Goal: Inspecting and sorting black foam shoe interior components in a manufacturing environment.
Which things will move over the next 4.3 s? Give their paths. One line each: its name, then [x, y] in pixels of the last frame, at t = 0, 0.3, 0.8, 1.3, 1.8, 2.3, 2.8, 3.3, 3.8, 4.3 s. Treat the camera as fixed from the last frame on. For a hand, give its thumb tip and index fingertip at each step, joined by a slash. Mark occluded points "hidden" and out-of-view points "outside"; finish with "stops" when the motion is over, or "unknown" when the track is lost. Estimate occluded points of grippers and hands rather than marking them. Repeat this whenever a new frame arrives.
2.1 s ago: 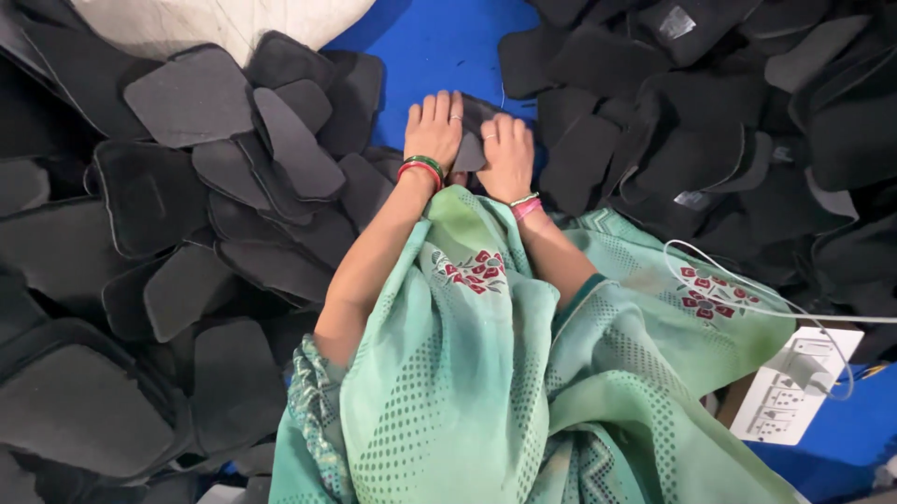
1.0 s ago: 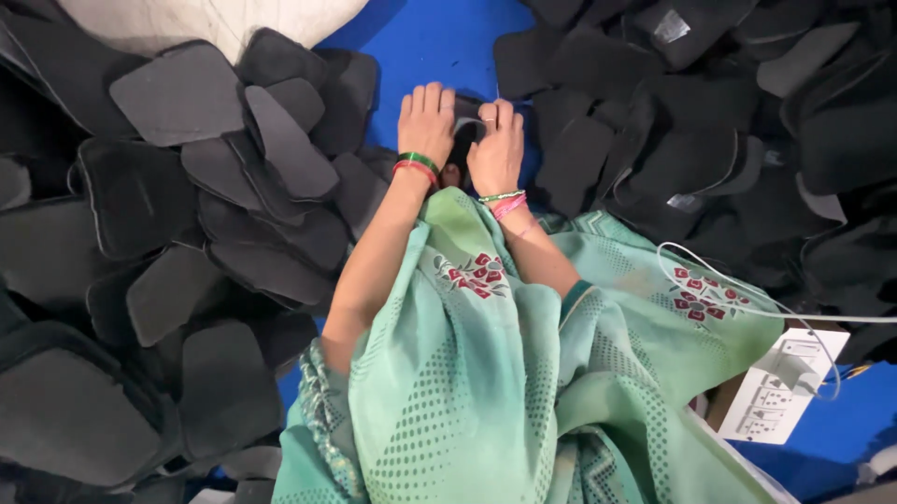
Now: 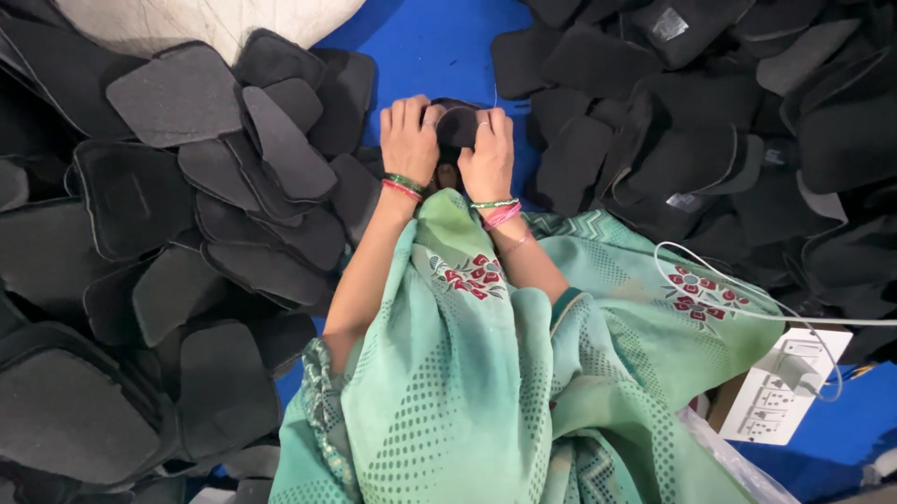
black foam shoe tongue with logo: [455, 126] [461, 132] [447, 124] [455, 120] [504, 146] [532, 201] [550, 237] [513, 141] [567, 174] [548, 226]
left hand: [435, 124]/[438, 107] [445, 144]/[455, 119] [446, 140]/[440, 109] [450, 90]/[447, 86] [517, 94]/[521, 88] [536, 126]/[555, 126] [551, 89]/[547, 116] [500, 55]/[508, 89] [566, 120]/[543, 117] [598, 154]/[584, 146]
right hand: [473, 145]/[474, 115] [469, 139]/[473, 116] [470, 133]/[468, 107] [473, 130]/[476, 93] [519, 180]/[501, 138] [650, 148]/[529, 113] [664, 170]/[543, 141] [560, 218]/[512, 173] [580, 190]/[539, 219] [520, 282]/[508, 256]

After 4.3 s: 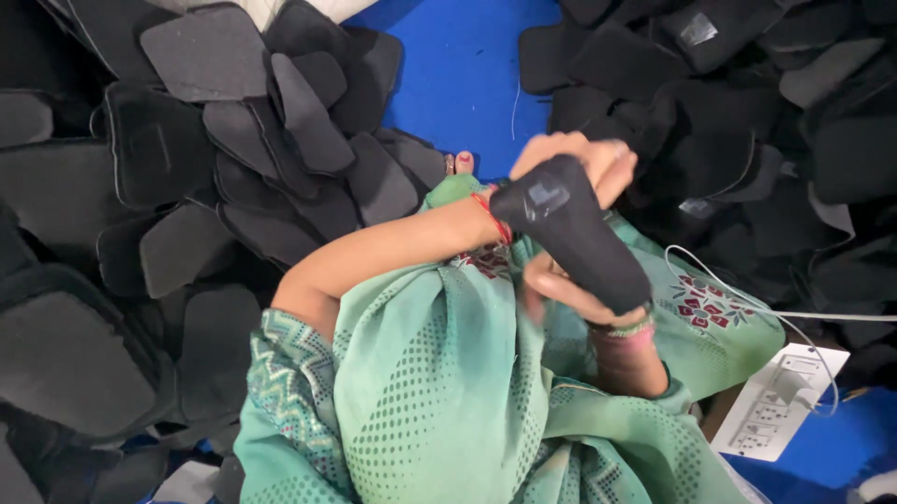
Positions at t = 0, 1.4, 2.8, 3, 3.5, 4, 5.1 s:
black foam shoe tongue with logo: [572, 231] [581, 203] hidden hidden hidden hidden hidden
black foam shoe tongue with logo: hidden hidden [490, 23] [495, 114] [484, 123] [489, 131] [509, 128]
left hand: [629, 164]/[615, 154] [528, 235]/[534, 253] [428, 7]/[441, 4] [476, 109]/[497, 104] [454, 144]/[472, 125] [460, 140]/[473, 127] [490, 110]/[494, 94]
right hand: [540, 284]/[529, 257] [601, 176]/[588, 185] [601, 111]/[606, 93] [519, 158]/[511, 120] [499, 146]/[503, 138] [493, 161]/[501, 141] [510, 147]/[526, 108]

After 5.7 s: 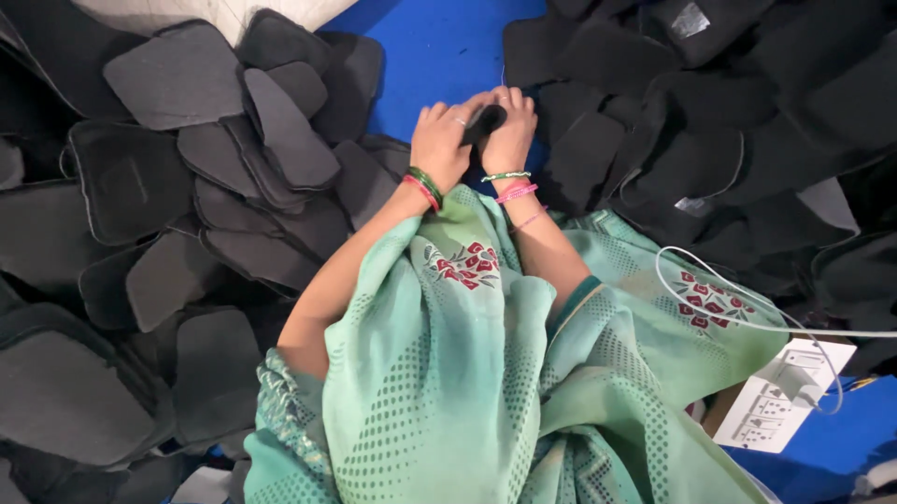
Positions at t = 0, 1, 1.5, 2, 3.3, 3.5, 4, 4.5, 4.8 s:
black foam shoe tongue with logo: [484, 123] [467, 117] [530, 129] [522, 201] [561, 202] [576, 157] [559, 161] [551, 177] [554, 166]
left hand: [467, 137]/[488, 97] [481, 84]/[484, 82] [522, 87]/[523, 76] [567, 118]/[563, 143] [614, 143]/[586, 158] [539, 66]/[550, 72] [516, 225]/[512, 224] [504, 237]/[517, 240] [504, 113]/[510, 192]
right hand: [486, 110]/[493, 99] [485, 137]/[495, 111] [544, 154]/[568, 86] [592, 206]/[545, 151] [592, 225]/[596, 140] [608, 170]/[584, 129] [587, 145]/[548, 120] [569, 157]/[546, 128] [585, 200]/[556, 182]

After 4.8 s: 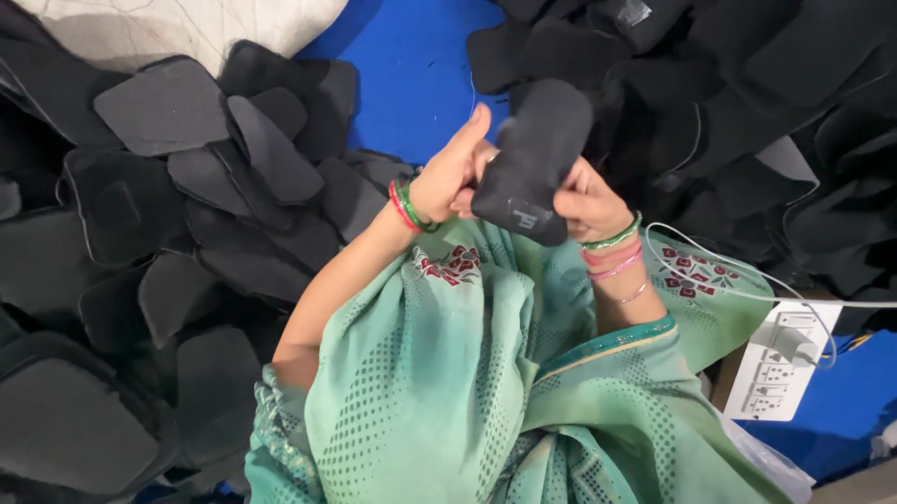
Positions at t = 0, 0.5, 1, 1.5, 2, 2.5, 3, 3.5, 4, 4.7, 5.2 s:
black foam shoe tongue with logo: [533, 161] [519, 134] [543, 148] [526, 170] [540, 141] [565, 90] hidden hidden hidden hidden hidden
black foam shoe tongue with logo: [327, 106] [327, 106] [327, 106] [327, 106] [327, 106] [327, 106] [444, 93] [452, 122] [460, 135] [457, 120] [456, 125]
left hand: [476, 115]/[492, 190] [464, 86]/[477, 147] [517, 151]/[517, 112] [518, 115]/[498, 144] [481, 120]/[491, 107] [424, 112]/[413, 85] [408, 94]/[402, 66] [427, 140]/[432, 129] [442, 150]/[446, 131] [441, 111]/[437, 83] [446, 127]/[452, 110]
right hand: [566, 191]/[536, 176] [546, 155]/[538, 158] [515, 191]/[522, 196] [509, 197]/[519, 240] [522, 162]/[505, 174] [619, 92]/[634, 74] [495, 125]/[492, 84] [456, 155]/[458, 133] [468, 147]/[465, 122] [475, 132]/[475, 100] [474, 130]/[468, 104]

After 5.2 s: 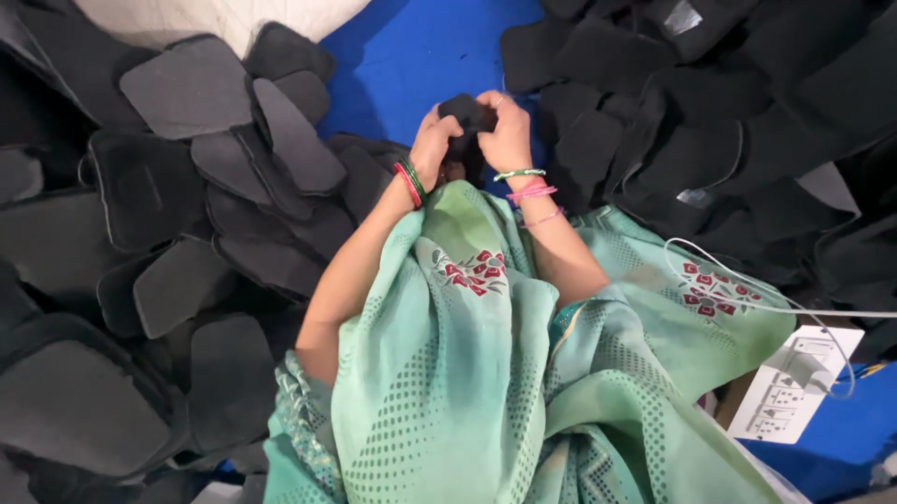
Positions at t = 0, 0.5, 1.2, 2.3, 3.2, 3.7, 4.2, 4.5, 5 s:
black foam shoe tongue with logo: [467, 126] [505, 157] [582, 267] [579, 267] [528, 208] [539, 237] [591, 194] [572, 205] [582, 199]
left hand: [457, 125]/[464, 108] [478, 104]/[487, 106] [528, 125]/[499, 171] [538, 110]/[505, 146] [556, 67]/[539, 110] [607, 174]/[580, 186] [570, 145]/[564, 124] [569, 148]/[564, 104] [518, 250]/[552, 229]
right hand: [485, 130]/[480, 104] [514, 159]/[484, 101] [618, 291]/[503, 208] [602, 213]/[504, 195] [527, 227]/[556, 197] [597, 223]/[502, 224] [576, 211]/[555, 207] [568, 242]/[558, 211] [614, 170]/[566, 162]

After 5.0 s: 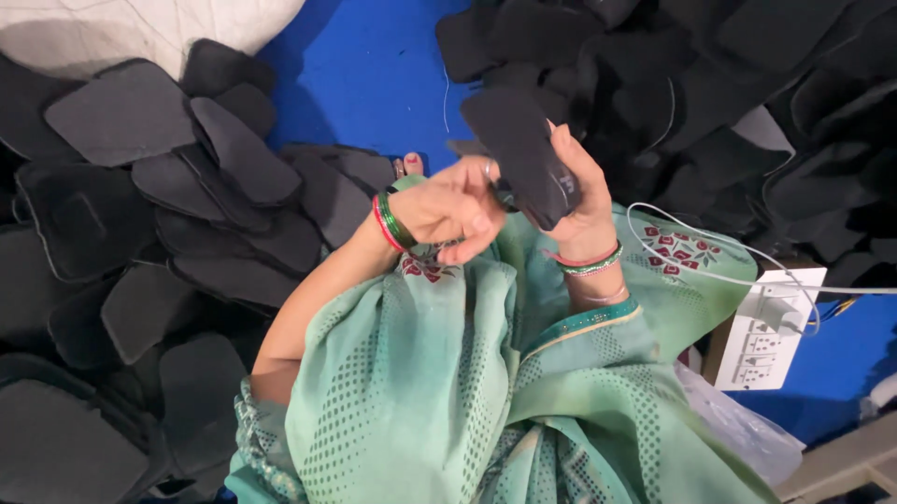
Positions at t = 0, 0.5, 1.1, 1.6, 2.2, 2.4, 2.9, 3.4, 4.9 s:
black foam shoe tongue with logo: [521, 154] [513, 137] hidden hidden hidden hidden hidden hidden hidden
black foam shoe tongue with logo: [363, 168] [363, 168] [371, 177] [402, 118] [421, 74] [417, 92] [419, 121] [430, 120] [511, 188]
left hand: [480, 220]/[510, 194] [461, 153]/[480, 168] [368, 182]/[369, 152] [392, 83]/[388, 60] [422, 138]/[426, 107] [404, 130]/[404, 114] [400, 134]/[400, 114] [412, 115]/[414, 88] [513, 116]/[538, 124]
right hand: [567, 129]/[521, 127] [554, 124]/[532, 127] outside [479, 106]/[501, 46] [440, 120]/[446, 121] [448, 133]/[451, 102] [434, 137]/[433, 98] [442, 114]/[438, 86] [626, 111]/[494, 104]

